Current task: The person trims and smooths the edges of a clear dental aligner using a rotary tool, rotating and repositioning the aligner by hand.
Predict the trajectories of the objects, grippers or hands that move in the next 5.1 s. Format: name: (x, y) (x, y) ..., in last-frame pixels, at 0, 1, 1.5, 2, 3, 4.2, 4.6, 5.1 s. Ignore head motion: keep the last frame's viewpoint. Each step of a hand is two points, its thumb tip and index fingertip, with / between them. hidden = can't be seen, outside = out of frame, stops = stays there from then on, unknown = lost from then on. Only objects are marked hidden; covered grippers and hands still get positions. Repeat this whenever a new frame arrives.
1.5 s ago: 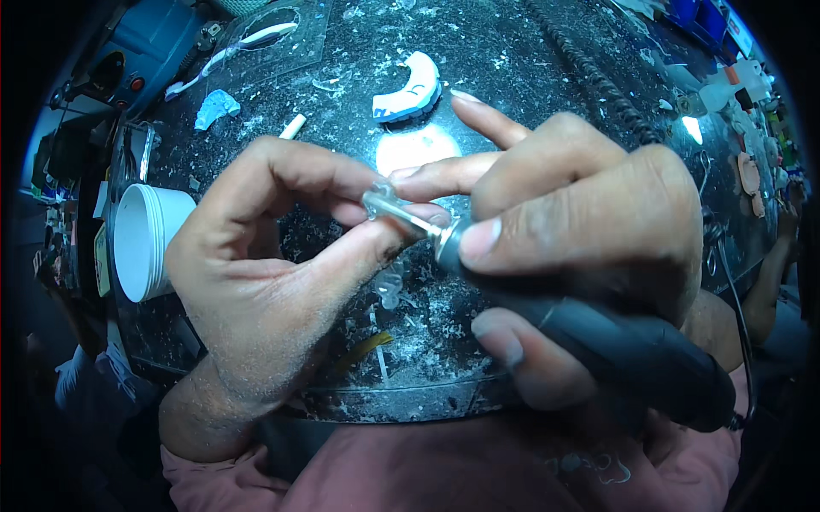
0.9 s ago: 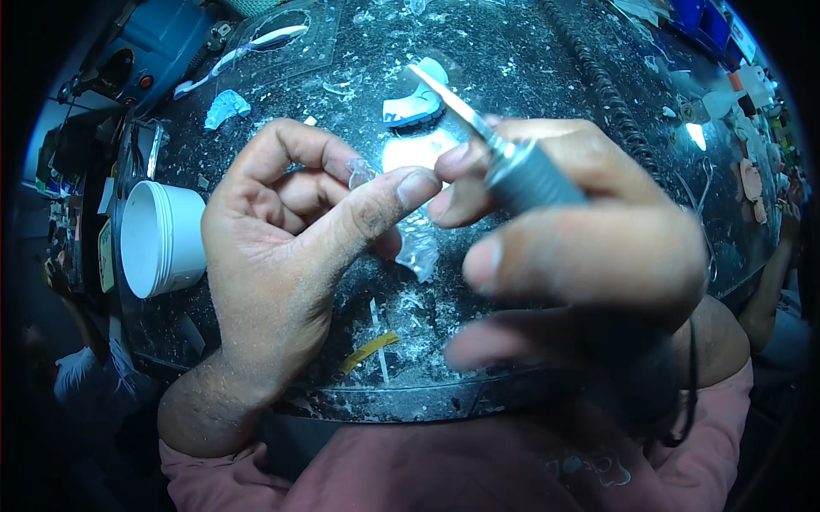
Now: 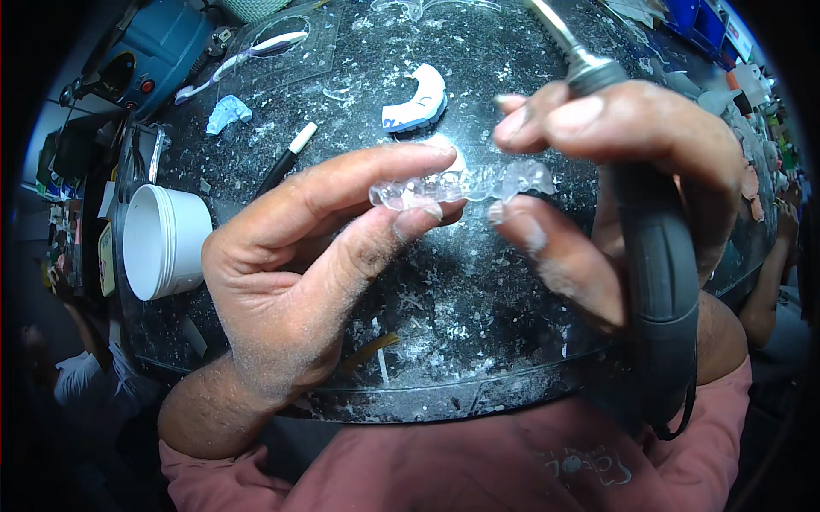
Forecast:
clear dental aligner: (461, 184) (410, 143) (394, 160) (405, 144) (410, 155) (441, 209) (433, 184) (441, 218)
gray rotary tool: (650, 230) (583, 329) (575, 334) (585, 331) (666, 267) (656, 253) (657, 220) (641, 222)
left hand: (417, 225)/(411, 148) (384, 222)/(374, 174) (388, 235)/(375, 192) (392, 234)/(377, 179) (365, 213)/(382, 115) (383, 201)/(404, 153) (384, 199)/(413, 126) (393, 185)/(422, 147)
right hand: (508, 226)/(553, 118) (474, 357)/(479, 265) (488, 327)/(471, 205) (480, 319)/(485, 191) (585, 350)/(647, 190) (594, 353)/(582, 84) (514, 186)/(536, 95) (504, 197)/(540, 101)

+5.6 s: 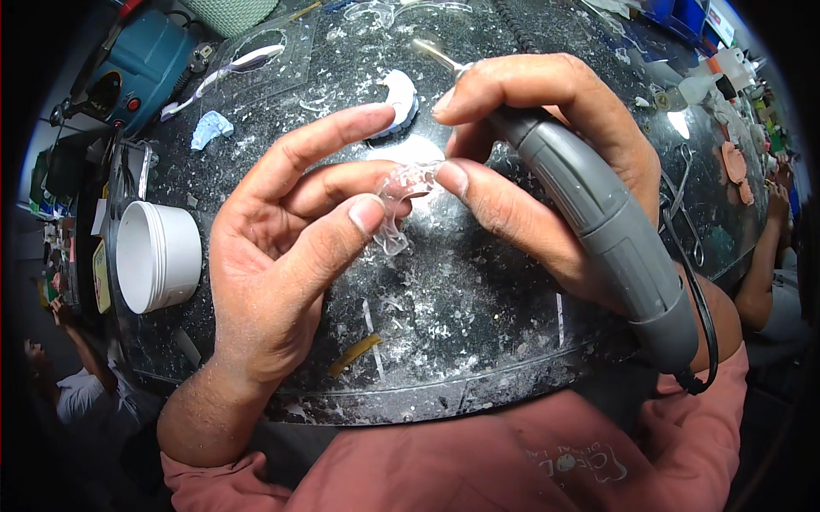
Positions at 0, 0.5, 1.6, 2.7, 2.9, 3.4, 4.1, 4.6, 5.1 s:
clear dental aligner: (402, 189) (399, 158) (376, 159) (374, 159) (396, 150) (375, 178) (350, 179) (360, 177) (338, 190)
gray rotary tool: (602, 211) (612, 198) (553, 263) (553, 260) (620, 196) (598, 202) (515, 313) (515, 322) (505, 340)
left hand: (381, 207)/(366, 120) (353, 188)/(378, 139) (325, 181)/(366, 133) (340, 181)/(366, 127) (349, 175)/(373, 136) (415, 266)/(390, 146) (386, 242)/(360, 139) (392, 223)/(376, 150) (399, 219)/(380, 137)
right hand: (468, 179)/(469, 106) (493, 154)/(479, 68) (447, 256)/(453, 166) (450, 265)/(452, 156) (470, 200)/(499, 86) (460, 218)/(452, 100) (414, 346)/(371, 203) (440, 358)/(381, 244) (418, 342)/(384, 277)

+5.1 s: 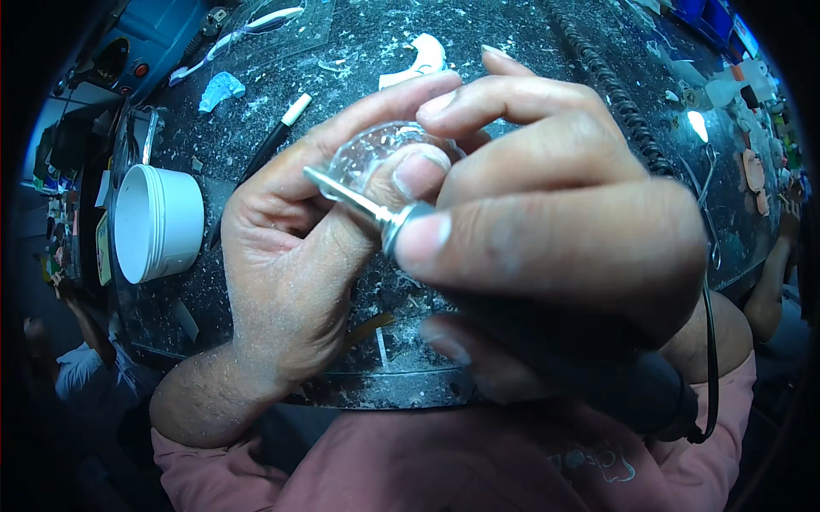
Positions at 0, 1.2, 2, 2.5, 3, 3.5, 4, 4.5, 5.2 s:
clear dental aligner: (372, 145) (362, 141) (363, 151) (355, 142) (355, 102) (386, 120) (401, 139) (353, 175) (340, 187)
gray rotary tool: (557, 335) (566, 338) (578, 317) (592, 300) (670, 197) (608, 323) (620, 333) (629, 299) (648, 291)
left hand: (453, 179)/(420, 94) (448, 189)/(408, 70) (431, 212)/(399, 98) (431, 183)/(385, 69) (376, 145)/(412, 102) (397, 191)/(407, 120) (419, 231)/(406, 128) (407, 190)/(409, 110) (392, 182)/(391, 98)
right hand: (451, 329)/(428, 250) (437, 295)/(420, 247) (481, 289)/(458, 198) (473, 326)/(474, 188) (575, 254)/(567, 48) (472, 290)/(519, 183) (486, 318)/(513, 223) (623, 242)/(543, 83) (555, 276)/(593, 79)

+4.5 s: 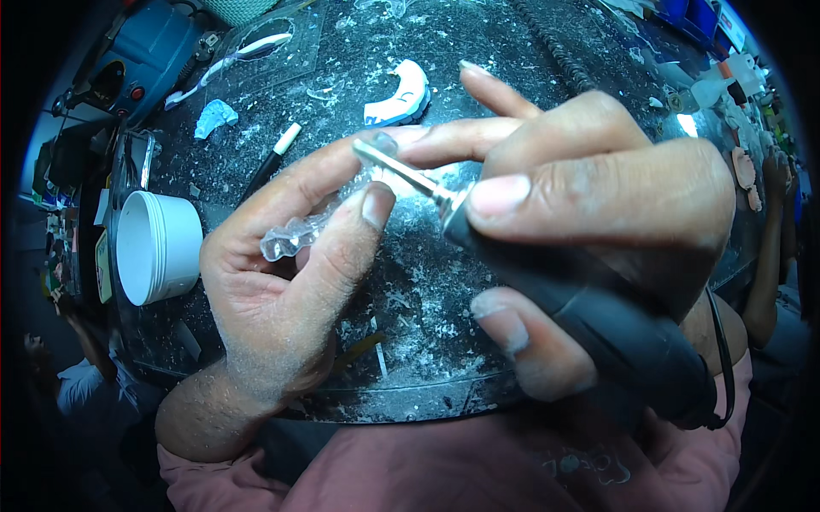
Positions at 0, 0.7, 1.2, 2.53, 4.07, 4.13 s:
clear dental aligner: (327, 211) (315, 223) (311, 211) (376, 176) (387, 143) (391, 144)
gray rotary tool: (583, 307) (589, 301) (581, 309) (644, 183) (571, 307) (578, 286)
left hand: (371, 224)/(375, 145) (359, 217)/(356, 138) (343, 214)/(348, 134) (302, 158)/(362, 145) (361, 207)/(330, 145) (371, 205)/(339, 134)
right hand: (573, 254)/(491, 111) (507, 291)/(520, 112) (483, 312)/(478, 214) (515, 166)/(508, 46) (453, 306)/(437, 209) (485, 287)/(478, 222)

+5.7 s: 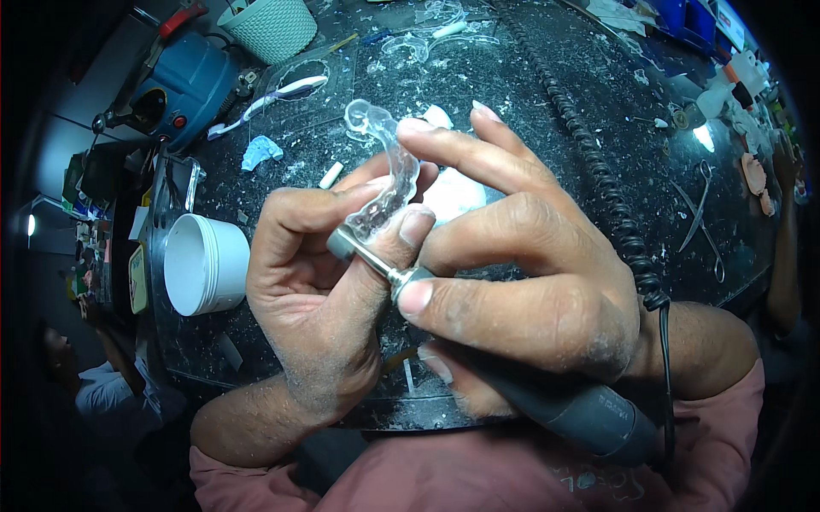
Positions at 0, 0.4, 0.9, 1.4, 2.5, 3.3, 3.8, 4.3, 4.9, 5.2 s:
clear dental aligner: (397, 173) (398, 182) (398, 180) (397, 169) (403, 169) (395, 170) (455, 184) (445, 207) (452, 203) (438, 200)
gray rotary tool: (532, 384) (546, 373) (544, 363) (548, 369) (552, 354) (610, 304) (622, 212) (607, 226) (608, 231) (597, 276)
left hand: (398, 247)/(373, 205) (404, 246)/(371, 216) (422, 252)/(369, 205) (415, 246)/(361, 195) (411, 251)/(355, 204) (395, 229)/(364, 179) (419, 227)/(434, 199) (411, 235)/(427, 213) (420, 221)/(427, 171) (408, 241)/(426, 190)
right hand: (461, 327)/(432, 305) (475, 317)/(461, 271) (474, 320)/(455, 276) (465, 342)/(453, 304) (458, 324)/(443, 276) (499, 413)/(483, 244) (493, 216)/(492, 121) (481, 250)/(471, 155) (507, 258)/(521, 134) (518, 296)/(508, 201)

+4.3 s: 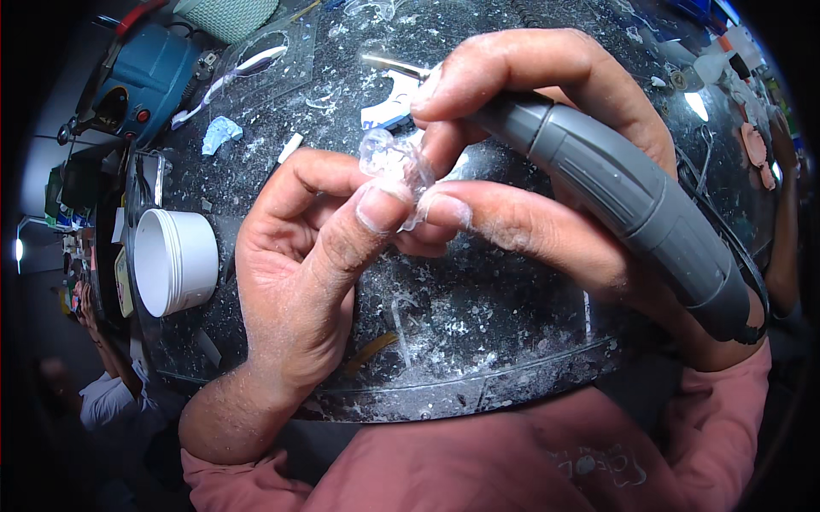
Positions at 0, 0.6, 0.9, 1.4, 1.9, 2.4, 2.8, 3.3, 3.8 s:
clear dental aligner: (402, 169) (409, 162) (398, 162) (388, 164) (321, 212) (324, 194) (437, 204) (454, 213) (395, 158)
gray rotary tool: (615, 186) (621, 189) (608, 254) (592, 279) (599, 292) (627, 197) (631, 187) (654, 174) (599, 250)
left hand: (362, 207)/(386, 179) (374, 189)/(387, 131) (360, 215)/(386, 152) (380, 235)/(374, 153) (351, 207)/(355, 147) (347, 202)/(344, 141) (424, 302)/(376, 134) (395, 249)/(380, 175) (357, 206)/(327, 173)
right hand: (450, 220)/(427, 98) (480, 229)/(487, 58) (499, 279)/(471, 147) (497, 292)/(493, 179) (498, 273)/(485, 181) (482, 249)/(480, 95) (459, 175)/(457, 41) (505, 218)/(499, 93) (493, 236)/(476, 147)

